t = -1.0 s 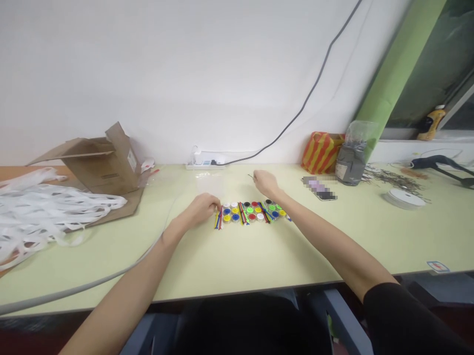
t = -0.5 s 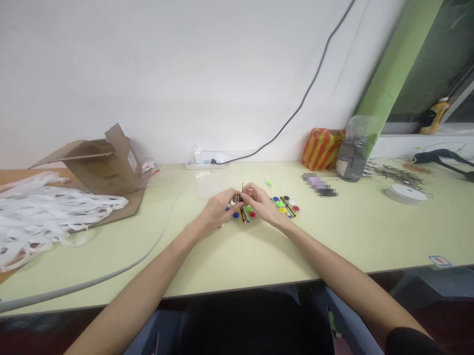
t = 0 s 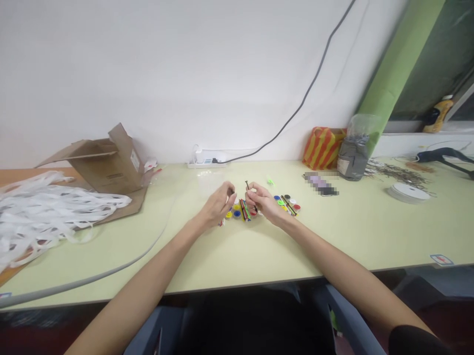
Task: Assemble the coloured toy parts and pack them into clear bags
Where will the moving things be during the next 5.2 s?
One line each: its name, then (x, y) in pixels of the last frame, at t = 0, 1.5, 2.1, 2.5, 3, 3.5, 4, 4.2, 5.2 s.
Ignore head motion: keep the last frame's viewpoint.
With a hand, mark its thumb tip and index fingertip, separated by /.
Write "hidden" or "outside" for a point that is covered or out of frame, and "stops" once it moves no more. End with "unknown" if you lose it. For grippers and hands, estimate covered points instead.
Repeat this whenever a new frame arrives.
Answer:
black plastic disc: (230, 191) (211, 212) stops
black plastic stick: (247, 191) (253, 182) (249, 189) (245, 195) (218, 210) (219, 216) stops
left hand: (236, 195)/(235, 196) (212, 212)/(217, 204) (215, 211)/(218, 205) (215, 206)/(217, 202) (209, 198)/(203, 210) (209, 199)/(208, 209) (210, 199)/(208, 209) (213, 205)/(213, 209) (218, 211)/(219, 216)
right hand: (246, 192)/(250, 195) (253, 185)/(257, 191) (250, 192)/(253, 196) (243, 196)/(248, 200) (219, 200)/(224, 206) (216, 205)/(220, 204) (233, 188)/(235, 189) (260, 179)/(259, 180) (278, 184)/(275, 185)

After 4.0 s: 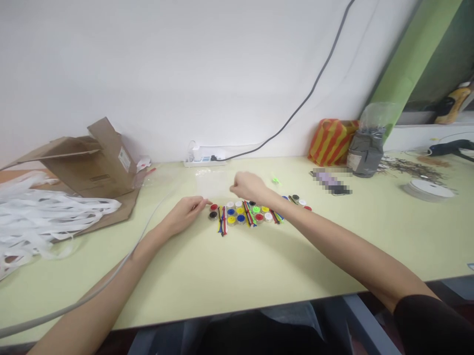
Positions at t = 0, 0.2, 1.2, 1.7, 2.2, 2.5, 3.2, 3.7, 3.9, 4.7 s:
green plastic disc: (275, 180) (275, 180) (275, 180) (259, 187) (238, 196) (237, 208) (237, 209) (221, 202) (216, 202) (213, 225)
green plastic stick: (274, 178) (274, 178) (274, 178) (260, 184) (240, 192) (239, 201) (244, 201) (231, 216) (235, 213) (241, 208)
left hand: (209, 202)/(208, 213) (214, 210)/(213, 213) (219, 217)/(221, 222) (214, 206)/(214, 213) (239, 202)/(239, 199) (240, 214)/(235, 212) (235, 210)/(233, 214) (221, 204)/(222, 203) (220, 206)/(217, 202) (217, 228)/(216, 224)
right hand: (235, 189)/(237, 190) (265, 178)/(264, 179) (286, 183)/(283, 184) (274, 177)/(273, 177) (241, 198)/(243, 198) (238, 207)/(242, 210) (238, 206)/(245, 213) (233, 223)/(229, 224) (236, 217)/(234, 219) (239, 213)/(239, 216)

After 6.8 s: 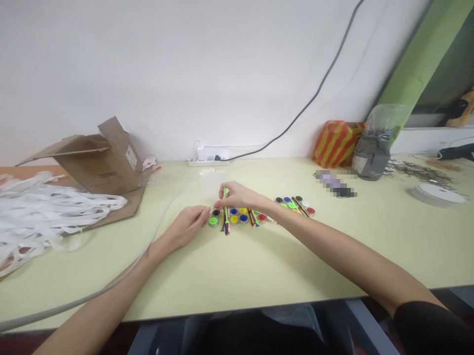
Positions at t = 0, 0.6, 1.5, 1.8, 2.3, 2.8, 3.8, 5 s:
green plastic stick: (225, 202) (228, 222) stops
left hand: (211, 209)/(204, 225) (210, 210)/(203, 225) (208, 190)/(200, 196) (204, 194)/(198, 197) (204, 199)/(197, 198) (203, 195)/(204, 197) (210, 195)/(216, 196) (219, 204)/(216, 205)
right hand: (218, 207)/(221, 200) (219, 212)/(222, 212) (287, 181)/(296, 182) (291, 189)/(299, 190) (302, 190)/(311, 187) (308, 187)/(318, 182) (295, 182)/(295, 183) (226, 215)/(226, 216)

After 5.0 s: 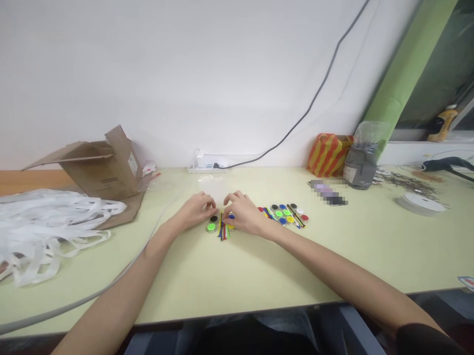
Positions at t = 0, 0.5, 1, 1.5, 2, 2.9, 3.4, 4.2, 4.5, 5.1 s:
red plastic disc: hidden (213, 206) (209, 196) (238, 196) (250, 204) (247, 201) (245, 203) (257, 187) (260, 190) (258, 192)
red plastic stick: (225, 230) (225, 230) (223, 220) (253, 183) (250, 194) (246, 200) (247, 201) (256, 185) (258, 189) (259, 189)
left hand: (218, 210)/(215, 212) (217, 205)/(213, 207) (214, 197)/(212, 192) (247, 201)/(242, 198) (256, 210)/(249, 207) (252, 207)/(250, 199) (247, 205)/(249, 201) (242, 200)/(242, 185) (225, 193)/(230, 183) (218, 211)/(214, 215)
right hand: (224, 221)/(224, 222) (226, 221)/(224, 225) (225, 214)/(224, 217) (256, 184)/(259, 187) (252, 195)/(254, 200) (250, 198)/(253, 206) (255, 199)/(251, 199) (261, 189)/(259, 190) (263, 189)/(263, 191) (233, 210)/(229, 213)

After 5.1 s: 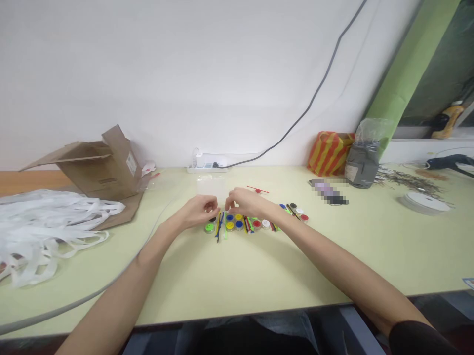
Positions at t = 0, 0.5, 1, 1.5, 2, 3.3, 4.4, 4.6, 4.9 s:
black plastic disc: (213, 219) (210, 211) (208, 204) (245, 195) (248, 201) (245, 203) (252, 191) (257, 189) (256, 197)
black plastic stick: (220, 228) (217, 233) (212, 230) (248, 189) (254, 200) (250, 202) (253, 187) (258, 186) (255, 195)
left hand: (216, 212)/(213, 215) (211, 213)/(202, 217) (212, 207)/(209, 207) (255, 198)/(252, 196) (253, 207)/(251, 201) (248, 204)/(250, 202) (242, 204)/(245, 185) (236, 203)/(241, 183) (227, 199)/(234, 181)
right hand: (232, 210)/(227, 213) (223, 224)/(218, 231) (217, 223)/(216, 230) (252, 188)/(253, 191) (254, 196)/(255, 204) (252, 203)/(248, 201) (257, 193)/(254, 191) (260, 189)/(258, 190) (259, 196)/(257, 197)

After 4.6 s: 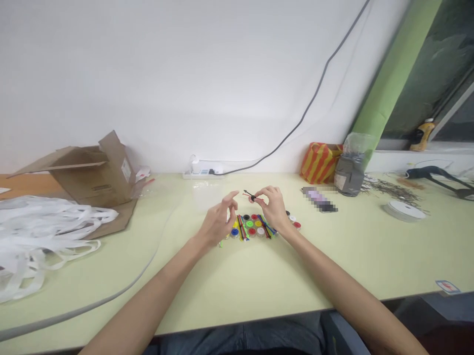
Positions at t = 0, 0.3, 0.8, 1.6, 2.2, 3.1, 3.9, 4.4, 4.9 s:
green plastic disc: (205, 238) (205, 238) (205, 238) (215, 206) (209, 208) (200, 183) (238, 209) (237, 210) (236, 217)
green plastic stick: (220, 242) (220, 242) (220, 242) hidden hidden hidden (249, 220) (238, 210) (237, 213)
left hand: (233, 212)/(238, 193) (224, 208)/(231, 190) (217, 213)/(221, 218) (220, 205)/(217, 203) (216, 208)/(212, 207) (209, 186)/(205, 181) (245, 213)/(238, 208) (245, 215)/(242, 208) (242, 210)/(239, 209)
right hand: (256, 198)/(254, 199) (255, 204)/(252, 205) (252, 200)/(249, 202) (224, 244)/(223, 244) (223, 248)/(227, 249) (225, 245)/(227, 250) (252, 213)/(258, 223) (250, 216)/(257, 226) (248, 220)/(254, 231)

